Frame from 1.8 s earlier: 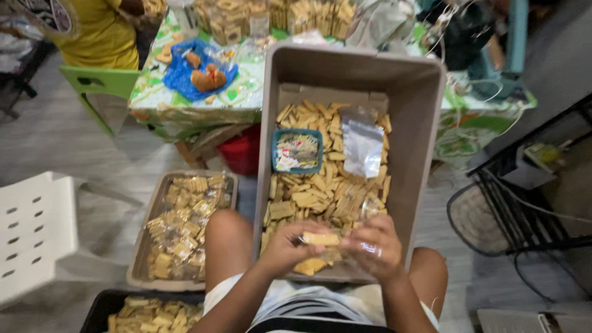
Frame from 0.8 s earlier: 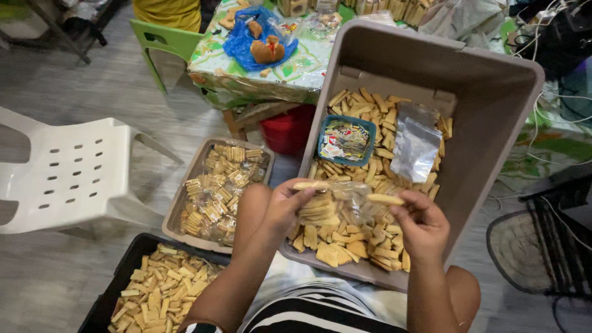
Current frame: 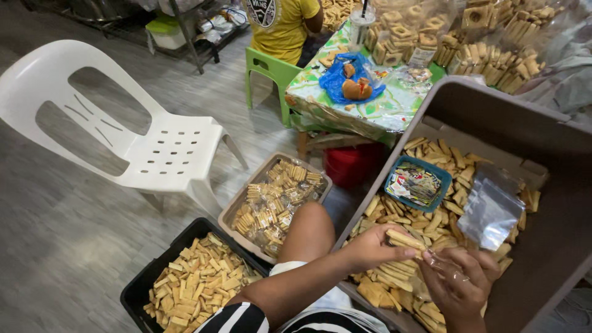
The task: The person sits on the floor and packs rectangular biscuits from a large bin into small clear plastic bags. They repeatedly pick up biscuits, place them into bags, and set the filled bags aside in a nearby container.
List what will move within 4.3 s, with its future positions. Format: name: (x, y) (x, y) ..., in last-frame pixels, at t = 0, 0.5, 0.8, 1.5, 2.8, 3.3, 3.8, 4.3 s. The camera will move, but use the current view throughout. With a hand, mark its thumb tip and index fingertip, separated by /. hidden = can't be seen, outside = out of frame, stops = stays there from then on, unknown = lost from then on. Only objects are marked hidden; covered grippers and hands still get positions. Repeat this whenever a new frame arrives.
clear plastic bag of stacked biscuits: (412, 259) (392, 248) (377, 239) (395, 258) (395, 269) (392, 269) (388, 266) (363, 241)
rectangular biscuit: hidden hidden hidden (431, 268) (395, 257) hidden hidden hidden
left hand: (411, 253)/(415, 244) (379, 238)/(380, 211) (368, 229)/(366, 204) (383, 246)/(387, 221) (395, 266)/(393, 233) (392, 267)/(389, 235) (384, 265)/(388, 236) (356, 237)/(355, 211)
right hand: (423, 261)/(432, 257) (434, 256)/(433, 251) (447, 239)/(454, 228) (444, 281)/(451, 270) (410, 294)/(410, 278) (410, 290)/(409, 277) (400, 288)/(400, 275) (441, 250)/(443, 242)

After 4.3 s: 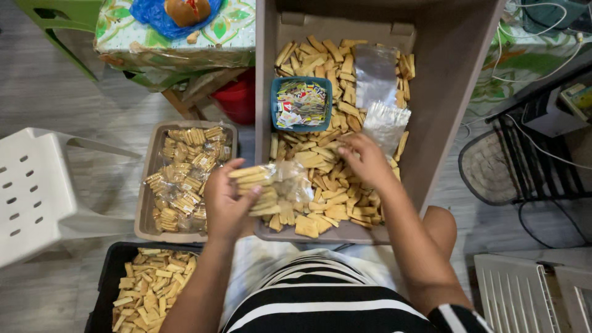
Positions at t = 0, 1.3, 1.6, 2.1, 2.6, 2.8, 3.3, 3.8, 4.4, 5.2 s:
clear plastic bag of stacked biscuits: (266, 188) (259, 187) (254, 186) (286, 184) (295, 191) (299, 192) (295, 193) (300, 201) stops
rectangular biscuit: hidden hidden hidden (346, 179) (318, 187) (298, 188) hidden hidden hidden hidden
rectangular biscuit: hidden hidden hidden hidden hidden hidden (361, 192) (326, 198) (323, 202) (314, 196)
left hand: (258, 189)/(243, 163) (249, 188)/(232, 161) (246, 186)/(227, 159) (276, 185)/(262, 156) (289, 189)/(279, 157) (295, 192)/(284, 159) (290, 192)/(280, 161) (296, 199)/(290, 163) (299, 200)/(294, 164) (300, 199)/(288, 157)
right hand: (341, 151)/(342, 142) (349, 109)/(339, 87) (354, 114)/(353, 106) (353, 185)/(354, 175) (332, 192)/(330, 185) (331, 193)/(325, 178) (361, 197)/(366, 188) (344, 199)/(341, 195) (338, 204)/(337, 201) (335, 201)/(334, 195)

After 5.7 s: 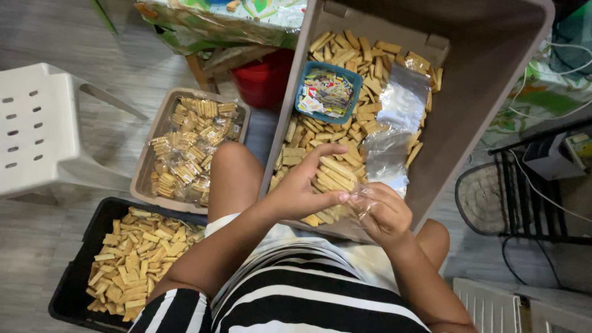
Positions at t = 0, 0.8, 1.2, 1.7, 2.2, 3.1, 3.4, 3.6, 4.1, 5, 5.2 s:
clear plastic bag of stacked biscuits: (337, 186) (334, 183) (313, 170) (299, 161) (290, 158) (307, 156) (336, 191) (336, 198) (199, 133) (183, 148) (183, 152)
stack of empty shiny plastic bags: (403, 98) (403, 98) (403, 98) (403, 98) (403, 98) (403, 98) (403, 98) (403, 98) (403, 98) (418, 91) (409, 94)
thin bunch of empty clear plastic bags: (386, 160) (386, 160) (386, 160) (386, 160) (386, 160) (386, 160) (386, 160) (386, 160) (397, 164) (329, 171) (329, 171)
left hand: (345, 198)/(346, 151) (320, 188)/(329, 165) (312, 182)/(307, 161) (297, 168)/(291, 149) (285, 158)/(281, 141) (304, 152)/(298, 142) (315, 194)/(323, 168) (328, 194)/(331, 192) (186, 122)/(183, 119) (173, 143)/(172, 142) (166, 151)/(167, 149)
right hand: (353, 205)/(355, 198) (370, 176)/(373, 167) (333, 108)/(332, 97) (329, 96)/(325, 94) (344, 99)/(348, 98) (324, 188)/(319, 160) (355, 177)/(364, 180) (359, 177)/(358, 178) (394, 162)/(426, 139) (407, 115)/(436, 88) (404, 113)/(447, 75)

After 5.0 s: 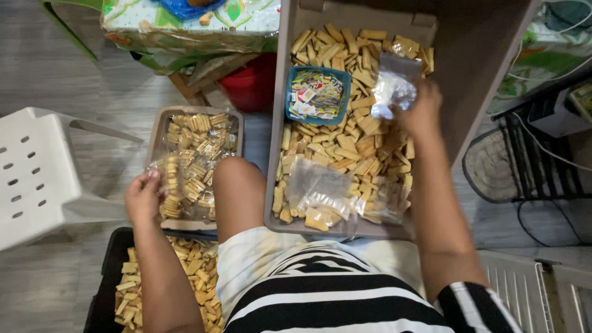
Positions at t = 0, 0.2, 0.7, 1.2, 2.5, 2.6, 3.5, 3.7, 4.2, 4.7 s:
clear plastic bag of stacked biscuits: (168, 176) (170, 179) (169, 197) hidden hidden hidden hidden hidden hidden hidden
stack of empty shiny plastic bags: (395, 86) (387, 89) (393, 113) (369, 223) stops
small clear plastic bag: hidden hidden hidden hidden (339, 205) (339, 205) (334, 163) (305, 160) (266, 165) (263, 170)
left hand: (157, 173)/(155, 172) (151, 182)/(152, 179) (176, 191)/(179, 191) (192, 157)/(175, 146) (342, 206)/(340, 185) (346, 211)/(343, 186) (331, 189)/(326, 175) (306, 164)/(311, 165) (271, 172)/(274, 166) (267, 177)/(270, 170)
right hand: (389, 109)/(414, 78) (386, 107)/(425, 62) (411, 109)/(412, 102) (388, 162)/(385, 150) (338, 197)/(346, 194) (340, 196)/(348, 196) (334, 187)/(348, 148) (345, 164)/(342, 147) (386, 91)/(396, 90) (379, 95)/(396, 84)

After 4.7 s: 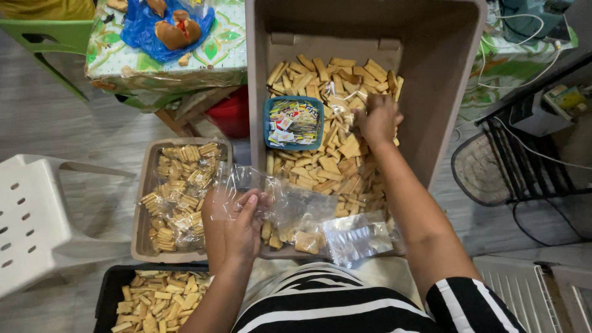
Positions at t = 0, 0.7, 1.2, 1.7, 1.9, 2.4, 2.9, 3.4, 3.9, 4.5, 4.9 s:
small clear plastic bag: (247, 193) (244, 195) (257, 198) (259, 197) (256, 194) (262, 195) (264, 175) (288, 172) (294, 183) (312, 183) (313, 186)
left hand: (252, 200)/(255, 193) (247, 203)/(244, 193) (256, 208)/(258, 199) (257, 207)/(260, 198) (254, 205)/(257, 196) (259, 206)/(263, 197) (267, 184)/(270, 176) (295, 188)/(293, 171) (300, 190)/(296, 166) (293, 180)/(298, 163) (293, 179)/(298, 164)
right hand: (356, 110)/(371, 99) (349, 166)/(348, 166) (340, 115)/(340, 105) (355, 111)/(357, 95) (361, 142)/(362, 127) (352, 139)/(359, 137) (350, 148)/(356, 140) (319, 201)/(323, 187) (314, 201)/(307, 182) (317, 194)/(313, 179) (315, 193)/(311, 178)

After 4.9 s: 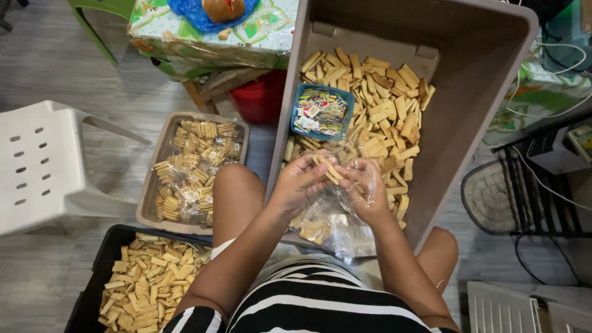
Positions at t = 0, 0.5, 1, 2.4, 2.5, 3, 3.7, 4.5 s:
small clear plastic bag: (339, 176) (322, 162) (313, 160) (353, 173) (354, 175) (354, 180) (350, 182) (326, 155)
pair of rectangular biscuits: (328, 168) (299, 162) (286, 164) (327, 174) (329, 178) (332, 177) (326, 176) (305, 161)
rectangular biscuit: hidden hidden hidden (368, 177) (360, 180) (351, 178) (328, 172) (306, 155)
left hand: (321, 165)/(327, 153) (301, 164)/(296, 154) (285, 161)/(280, 149) (328, 175)/(328, 154) (334, 179)/(335, 157) (336, 177)/(333, 152) (343, 181)/(336, 167) (290, 155)/(291, 148)
right hand: (340, 182)/(338, 167) (353, 179)/(354, 159) (359, 93)/(363, 91) (383, 193)/(391, 181) (372, 197)/(380, 181) (358, 192)/(368, 181) (360, 199)/(369, 171) (365, 170)/(371, 165)

